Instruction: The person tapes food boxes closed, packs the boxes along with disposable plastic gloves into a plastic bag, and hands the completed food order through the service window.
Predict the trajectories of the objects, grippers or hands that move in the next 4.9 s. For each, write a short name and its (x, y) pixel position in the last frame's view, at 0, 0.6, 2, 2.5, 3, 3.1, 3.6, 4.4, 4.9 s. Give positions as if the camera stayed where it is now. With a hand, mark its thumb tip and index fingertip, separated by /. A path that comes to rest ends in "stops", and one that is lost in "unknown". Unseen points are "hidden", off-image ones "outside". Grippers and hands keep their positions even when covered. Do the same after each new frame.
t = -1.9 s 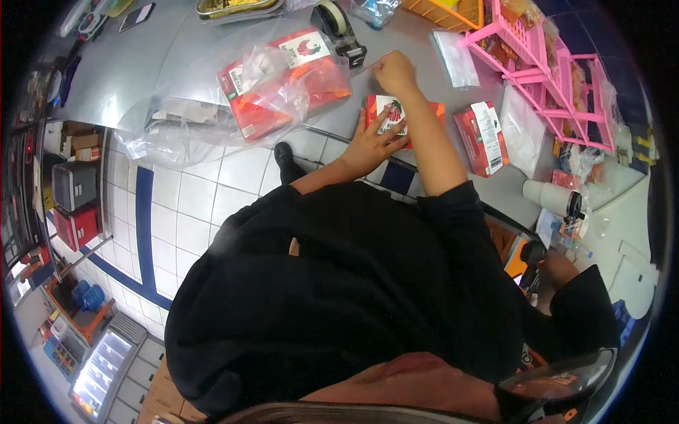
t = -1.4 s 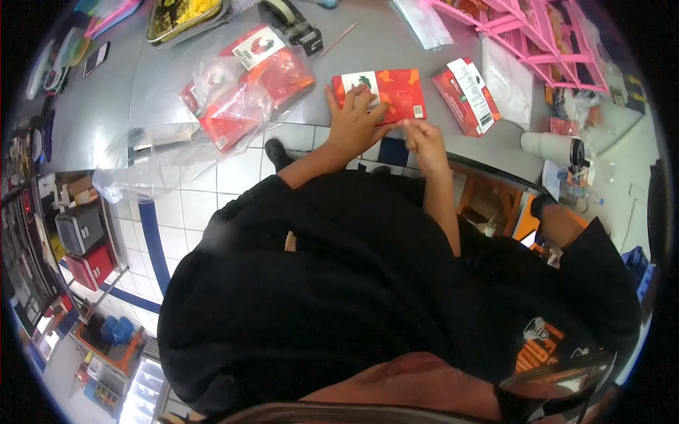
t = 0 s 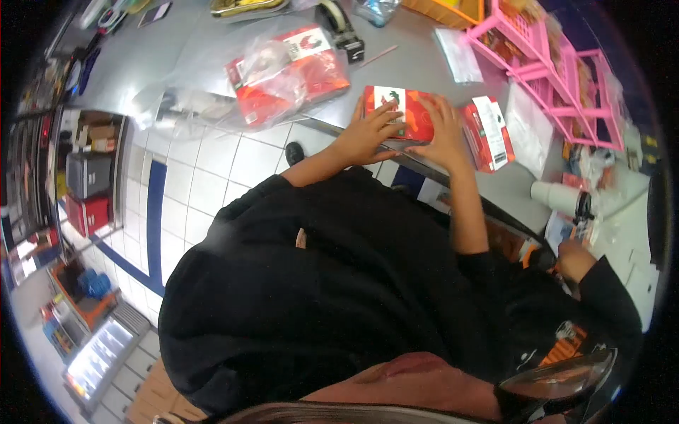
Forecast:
red food box: (401, 114) (385, 105) (322, 65) (308, 55) (308, 55) (308, 55) (308, 55) (308, 55) (277, 60)
red food box with receipt: (487, 134) (487, 134) (487, 134) (487, 134) (480, 126) (482, 127) (373, 49) (173, 86) (163, 62)
clear plastic bag: (255, 85) (255, 85) (243, 77) (293, 67) (304, 66) (285, 66) (250, 73) (234, 72) (190, 51)
left hand: (397, 153)/(406, 125) (386, 143)/(400, 134) (190, 113)/(207, 73) (290, 100)/(278, 69) (272, 98)/(261, 54) (225, 94)/(212, 39) (191, 114)/(174, 56) (138, 88)/(147, 62) (109, 36)/(126, 19)
right hand: (413, 139)/(426, 102) (404, 137)/(394, 87) (267, 64)/(304, 26) (337, 96)/(353, 91) (473, 134)/(495, 98) (475, 139)/(500, 103) (402, 76)/outside (275, 45)/(277, 20) (294, 46)/(286, 17)

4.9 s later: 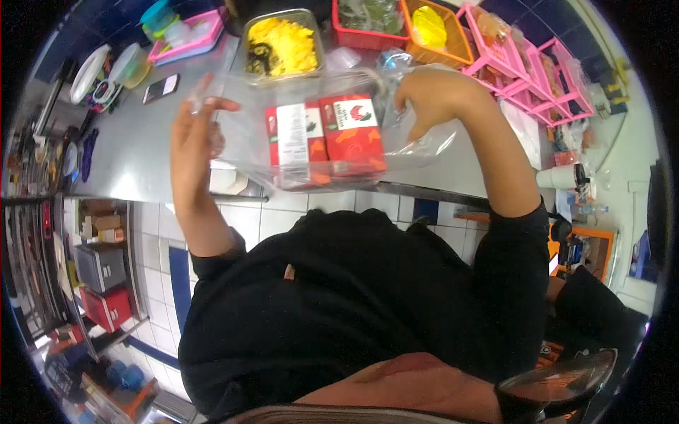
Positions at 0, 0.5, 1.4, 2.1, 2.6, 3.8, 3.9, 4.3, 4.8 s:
red food box: (352, 135) (338, 122) (324, 110) stops
red food box with receipt: (297, 143) (309, 100) hidden (433, 39) stops
clear plastic bag: (324, 132) (345, 88) (447, 30) stops
yellow pack of disposable gloves: (429, 28) (429, 28) (412, 12) (441, 21) outside (397, 1) (400, 3) (411, 22) (405, 27)
bunch of clear plastic gloves: hidden hidden hidden hidden hidden hidden hidden (494, 32) (511, 44)
left hand: (205, 99)/(214, 81) (217, 50)/(222, 45) (454, 6)/(447, 19) (471, 14)/(463, 13) outside outside (451, 3)/outside (434, 10)/(435, 12) (439, 18)/(430, 12)
right hand: (419, 132)/(397, 103) outside (466, 27)/(469, 21) (499, 46)/(501, 43) (524, 56)/(526, 52) (483, 28)/(479, 20) (475, 30)/(471, 23) (496, 26)/(493, 29) (535, 44)/(530, 39)

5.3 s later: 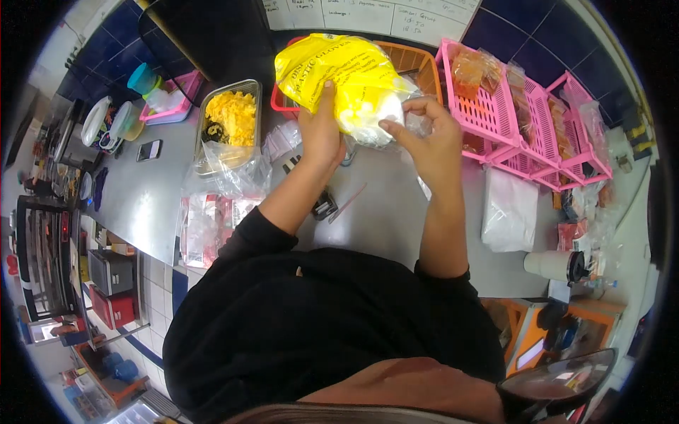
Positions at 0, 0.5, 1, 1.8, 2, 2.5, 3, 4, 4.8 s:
yellow pack of disposable gloves: (342, 85) (344, 98) (343, 97) (358, 96) (374, 97) (382, 92) (397, 84) (307, 61) (374, 81)
bunch of clear plastic gloves: (416, 114) (433, 124) (494, 164) (444, 146) (457, 161) (455, 162) (468, 185) (515, 186) (480, 161)
left hand: (332, 84)/(329, 73) (335, 93)/(336, 84) (329, 91)/(327, 83) (342, 87)/(345, 80) (353, 85)/(357, 80) (391, 105)/(390, 98) (393, 77)/(395, 73) (283, 56)/(297, 52) (360, 75)/(368, 69)
right hand: (391, 119)/(401, 109) (466, 109)/(457, 110) (540, 160)/(541, 157) (488, 130)/(481, 126) (512, 154)/(506, 137) (503, 151)/(498, 149) (537, 190)/(533, 185) (545, 182)/(542, 168) (531, 171)/(524, 157)

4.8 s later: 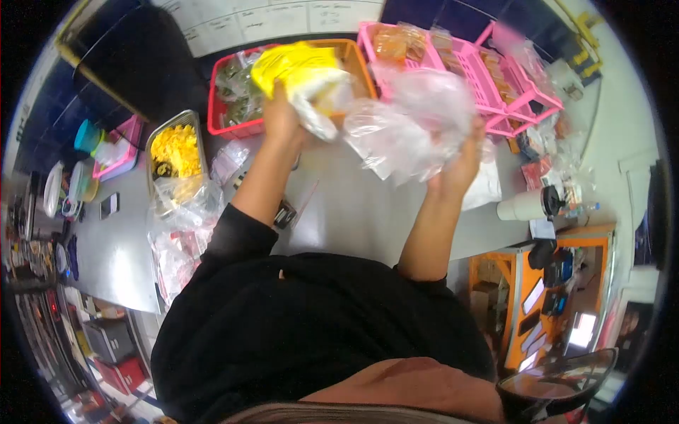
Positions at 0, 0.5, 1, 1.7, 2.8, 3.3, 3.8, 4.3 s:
red food box: (200, 243) (200, 243) (200, 243) (200, 243) (200, 243) (200, 243) (189, 282) (180, 289)
red food box with receipt: (178, 260) (178, 260) (178, 260) (178, 260) (178, 260) (178, 260) (161, 290) (160, 303)
clear plastic bag: (182, 238) (182, 238) (182, 238) (182, 238) (152, 289) (162, 283) (133, 315) (130, 324)
yellow pack of disposable gloves: (300, 81) (328, 86) stops
bunch of clear plastic gloves: (414, 125) (429, 177) (397, 202) (366, 284) (138, 249) (153, 287) hidden hidden
left hand: (280, 78)/(287, 70) (421, 137)/(422, 117) (396, 168)/(411, 169) (237, 363)/(251, 304) (91, 268)/(91, 263) (116, 286)/(101, 286) (87, 314)/(82, 299) (99, 310)/(98, 298)
right hand: (468, 118)/(459, 107) (495, 161)/(483, 159) (406, 206)/(422, 198) (383, 272)/(378, 254) (138, 261)/(129, 244) (147, 283)/(148, 276) (172, 275)/(155, 272) (119, 313)/(96, 296)

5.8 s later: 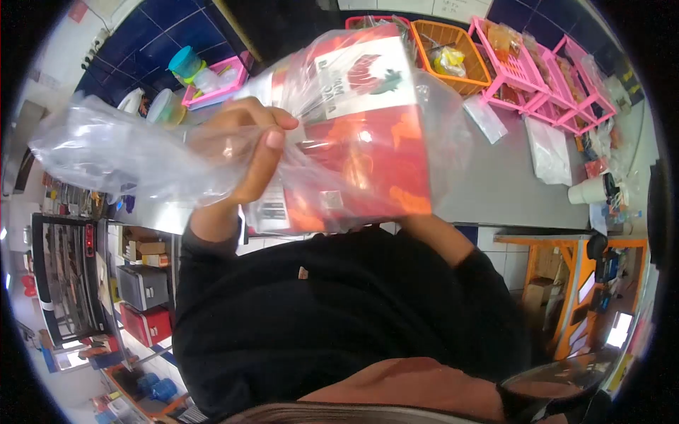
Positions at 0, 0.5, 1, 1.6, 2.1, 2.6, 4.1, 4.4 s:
red food box: (366, 127) (360, 133) (331, 168) (367, 159) (376, 148) (362, 144) stops
red food box with receipt: (274, 159) (290, 122) (338, 226) (352, 202) (334, 183) (345, 195) (336, 195) (336, 195)
clear plastic bag: (329, 138) (331, 133) (337, 190) (366, 172) (368, 159) (350, 166) (346, 166) (344, 168)
thin plastic tie: hidden hidden hidden (405, 99) (432, 65) (381, 152) (344, 164) (335, 167)
left hand: (273, 118)/(272, 141) (236, 117)/(233, 113) (346, 205)/(347, 193) (378, 193)/(373, 183) (382, 180)/(380, 172) (338, 181)/(335, 166) (342, 162)/(327, 154) (331, 172)/(329, 160)
right hand: (394, 158)/(361, 178) (428, 45)/(389, 59) (407, 90)/(405, 89) (408, 94)/(407, 95) (452, 63)/(447, 62) (392, 145)/(389, 145) (348, 180)/(345, 173) (341, 168)/(340, 163)

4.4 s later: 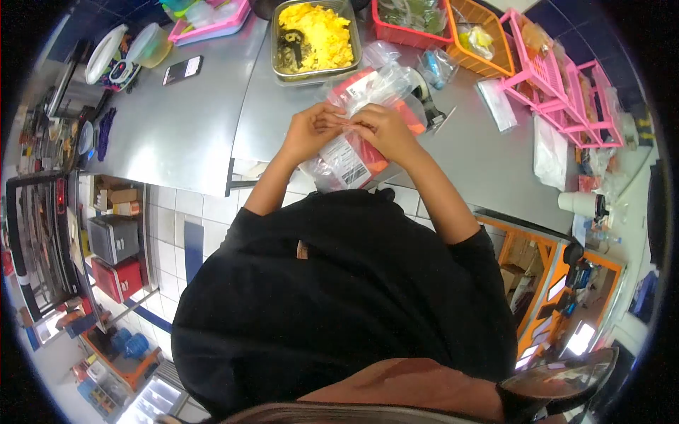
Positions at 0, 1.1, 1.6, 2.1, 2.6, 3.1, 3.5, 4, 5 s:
red food box: (380, 103) (380, 103) (380, 103) (384, 112) (375, 126) (369, 117) (372, 121) (391, 160) (583, 341)
red food box with receipt: (348, 159) (348, 159) (348, 159) (336, 152) (376, 183) (384, 184) (391, 191) (399, 253) (572, 334)
clear plastic bag: (359, 127) (357, 128) (354, 131) (359, 133) (379, 152) (382, 155) (386, 158) (400, 210) (578, 340)
left hand: (342, 129)/(341, 115) (324, 122)/(317, 116) (322, 123)/(308, 123) (311, 140)/(304, 129) (332, 195)/(330, 183) (394, 168)/(403, 138) (396, 167)/(407, 143) (429, 187)/(435, 174) (594, 318)/(598, 317)
right hand: (356, 127)/(356, 121) (352, 129)/(354, 125) (357, 127)/(355, 122) (389, 169)/(406, 164) (436, 177)/(428, 163) (393, 196)/(414, 207) (383, 197)/(419, 207) (430, 314)/(432, 302) (577, 377)/(577, 365)

